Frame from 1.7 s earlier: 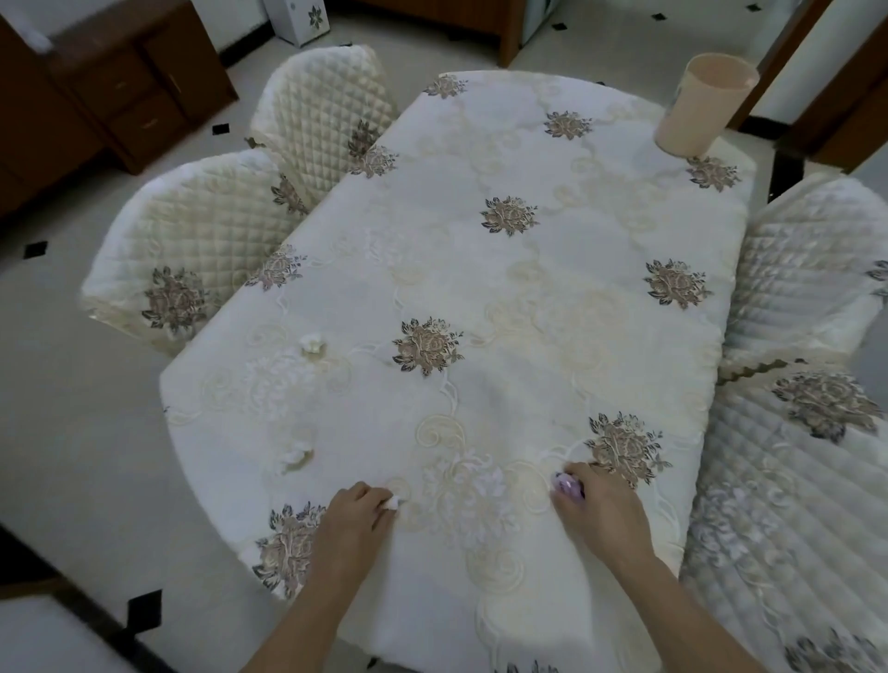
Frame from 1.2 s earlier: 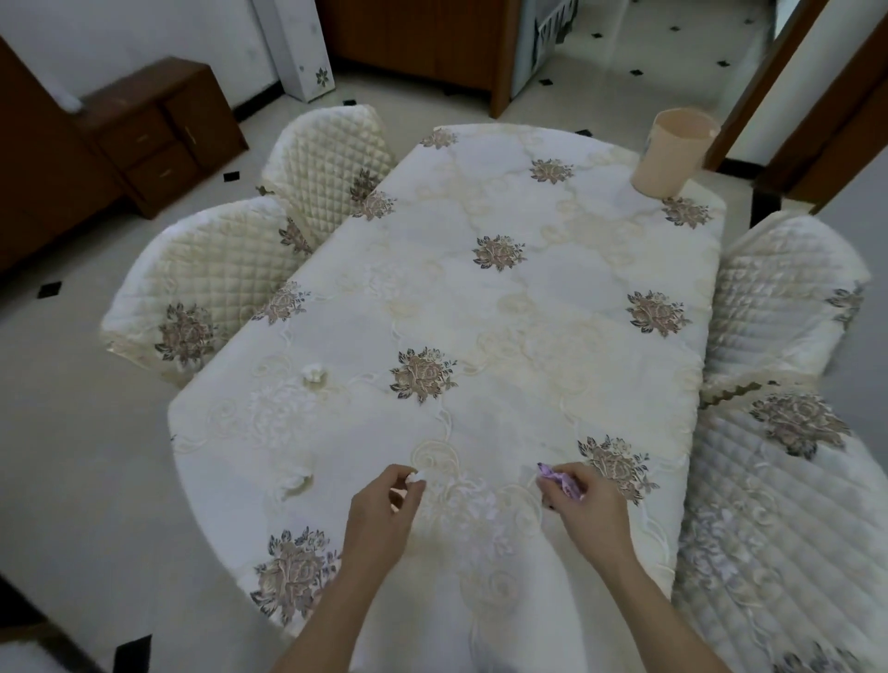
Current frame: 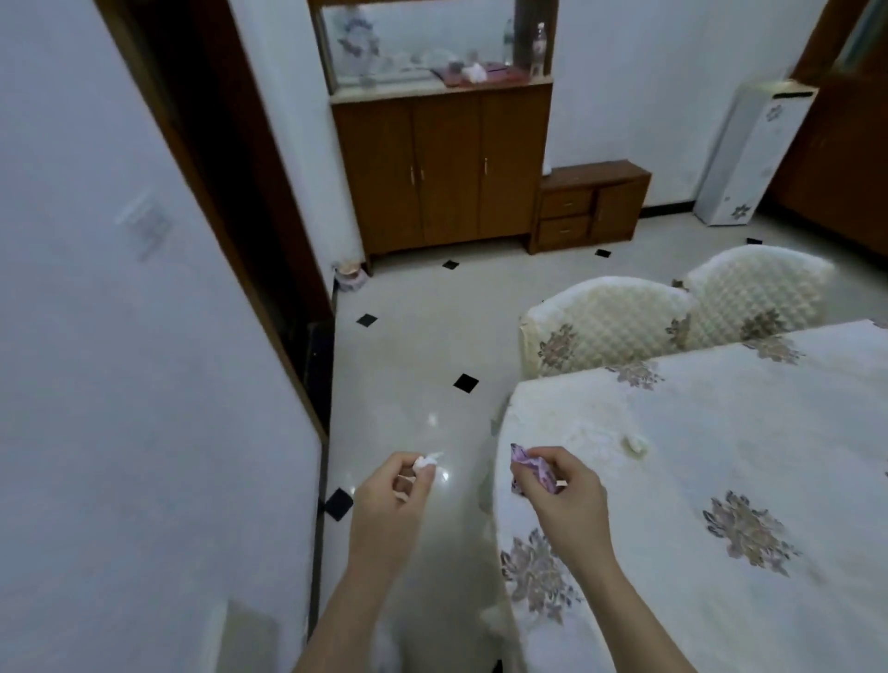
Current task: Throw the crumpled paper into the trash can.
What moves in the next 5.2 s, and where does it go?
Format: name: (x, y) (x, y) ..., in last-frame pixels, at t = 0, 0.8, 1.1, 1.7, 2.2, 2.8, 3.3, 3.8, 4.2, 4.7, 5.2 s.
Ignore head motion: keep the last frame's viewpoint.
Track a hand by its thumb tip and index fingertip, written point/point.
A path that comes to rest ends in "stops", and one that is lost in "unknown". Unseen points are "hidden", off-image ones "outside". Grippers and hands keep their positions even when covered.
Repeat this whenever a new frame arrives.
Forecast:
small crumpled white paper: (426, 462) (337, 291) (361, 265) (437, 193) (484, 161) (554, 152) (672, 146) (755, 152) (852, 139) outside outside
crumpled purple paper: (534, 469) (396, 299) (412, 272) (474, 199) (513, 171) (577, 167) (692, 163) (773, 171) (867, 159) outside outside
left hand: (429, 469)/(435, 476) (339, 295)/(340, 293) (363, 268)/(365, 266) (439, 195)/(440, 195) (484, 161)/(484, 164) (554, 153)/(551, 155) (672, 146)/(669, 149) (755, 153)/(752, 155) (851, 141)/(848, 142) outside outside
right hand: (516, 466)/(520, 470) (387, 300)/(387, 301) (405, 271)/(405, 272) (468, 197)/(468, 200) (507, 168)/(507, 170) (572, 164)/(571, 165) (687, 159)/(687, 159) (768, 169)/(768, 168) (862, 157)/(862, 157) outside outside

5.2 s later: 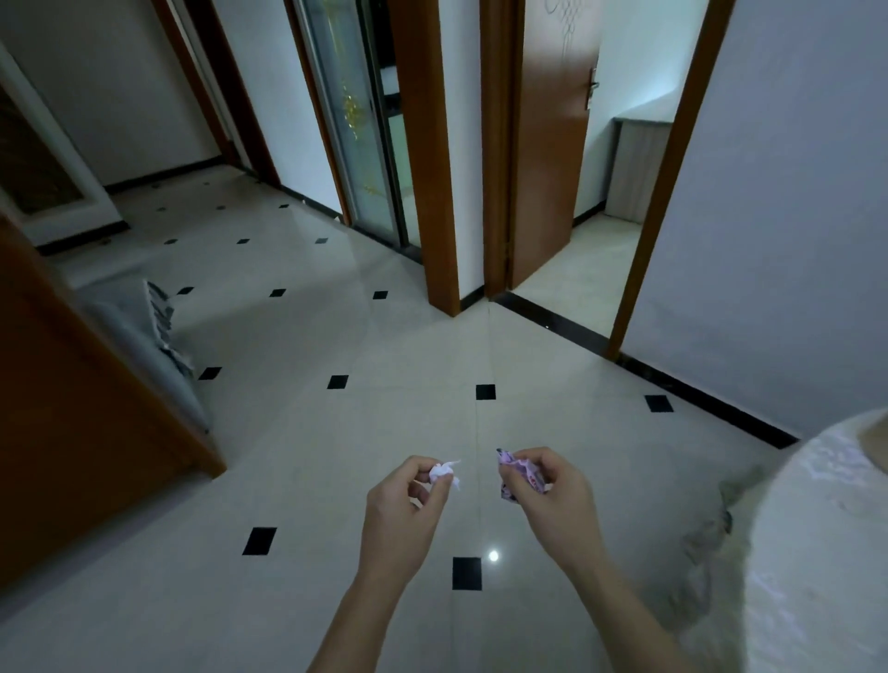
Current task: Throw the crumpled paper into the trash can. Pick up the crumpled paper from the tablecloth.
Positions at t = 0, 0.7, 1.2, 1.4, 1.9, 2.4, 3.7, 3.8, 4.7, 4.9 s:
small crumpled white paper: (443, 473) (588, 315) (682, 268) (751, 289) outside outside hidden hidden hidden hidden
crumpled purple paper: (523, 472) (640, 330) (723, 290) (796, 311) outside outside outside outside hidden hidden
left hand: (447, 474)/(454, 481) (590, 318)/(593, 321) (683, 273)/(685, 272) (748, 294)/(745, 296) outside outside outside outside outside (842, 535)/outside
right hand: (503, 467)/(508, 476) (626, 331)/(627, 335) (713, 294)/(708, 301) (786, 323)/(782, 326) outside outside outside outside (777, 521)/(789, 574) (692, 525)/(688, 573)

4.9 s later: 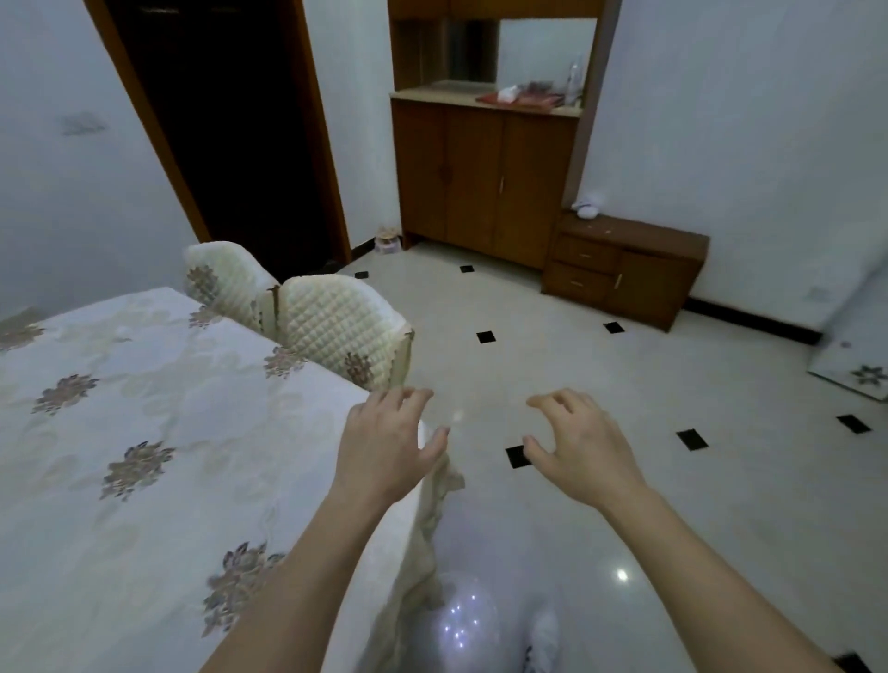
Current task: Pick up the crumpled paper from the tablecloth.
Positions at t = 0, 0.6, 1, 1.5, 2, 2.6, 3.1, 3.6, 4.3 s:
left hand: (443, 430)/(425, 404) (547, 302)/(529, 289) (533, 271)/(515, 263) (464, 222)/(451, 217) (423, 194)/(411, 193) (373, 166)/(360, 165) (307, 176)/(293, 176) (215, 175)/(200, 180) (112, 206)/(95, 213)
right hand: (527, 440)/(533, 407) (596, 312)/(596, 297) (569, 275)/(567, 263) (495, 227)/(494, 220) (446, 200)/(445, 196) (387, 172)/(383, 171) (321, 179)/(313, 178) (230, 182)/(224, 182) (126, 208)/(118, 211)

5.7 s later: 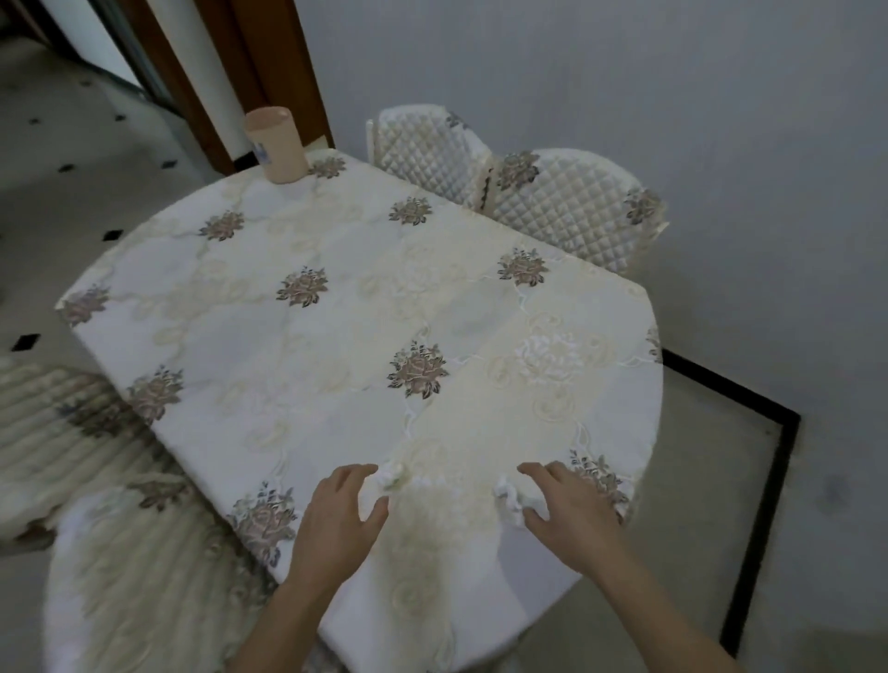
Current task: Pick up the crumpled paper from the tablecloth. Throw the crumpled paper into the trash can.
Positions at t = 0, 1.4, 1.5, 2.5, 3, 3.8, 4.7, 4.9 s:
round white paper ball: (388, 475) (395, 473) (393, 473) (271, 510) outside outside outside outside
crumpled white paper wad: (508, 497) (499, 490) (499, 486) (398, 448) outside outside outside outside
left hand: (383, 502)/(375, 472) (399, 480)/(398, 471) (399, 479)/(401, 474) (282, 518)/(280, 506) outside outside outside outside
right hand: (525, 507)/(517, 467) (489, 501)/(494, 495) (490, 497)/(493, 490) (388, 458)/(396, 472) outside outside outside outside

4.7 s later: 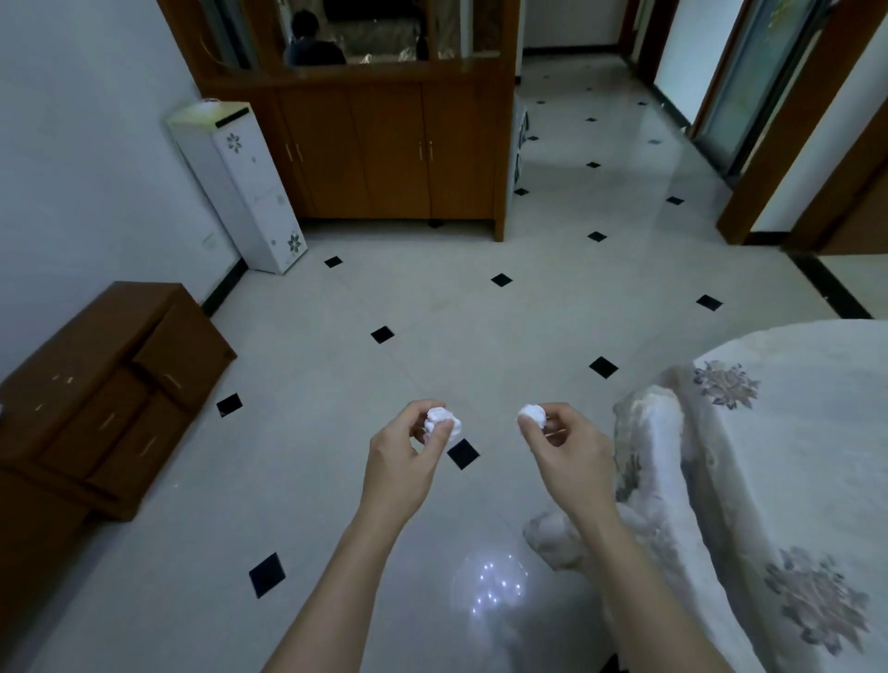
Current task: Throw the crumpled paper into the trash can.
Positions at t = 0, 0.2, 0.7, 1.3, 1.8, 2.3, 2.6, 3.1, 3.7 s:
round white paper ball: (443, 422) (454, 366) (446, 252) (510, 192) (635, 151) (729, 146) (797, 138) outside outside
crumpled white paper wad: (533, 415) (532, 366) (508, 261) (564, 217) (690, 173) (774, 176) (841, 164) outside outside
left hand: (447, 421)/(450, 415) (457, 367)/(461, 360) (449, 253)/(451, 247) (513, 194)/(516, 189) (637, 154)/(642, 149) (731, 150)/(737, 144) (799, 139)/(805, 135) outside outside
right hand: (527, 413)/(528, 425) (528, 363)/(529, 375) (503, 261)/(504, 266) (560, 217)/(557, 222) (689, 170)/(684, 178) (771, 175)/(767, 179) (838, 162)/(833, 167) outside outside

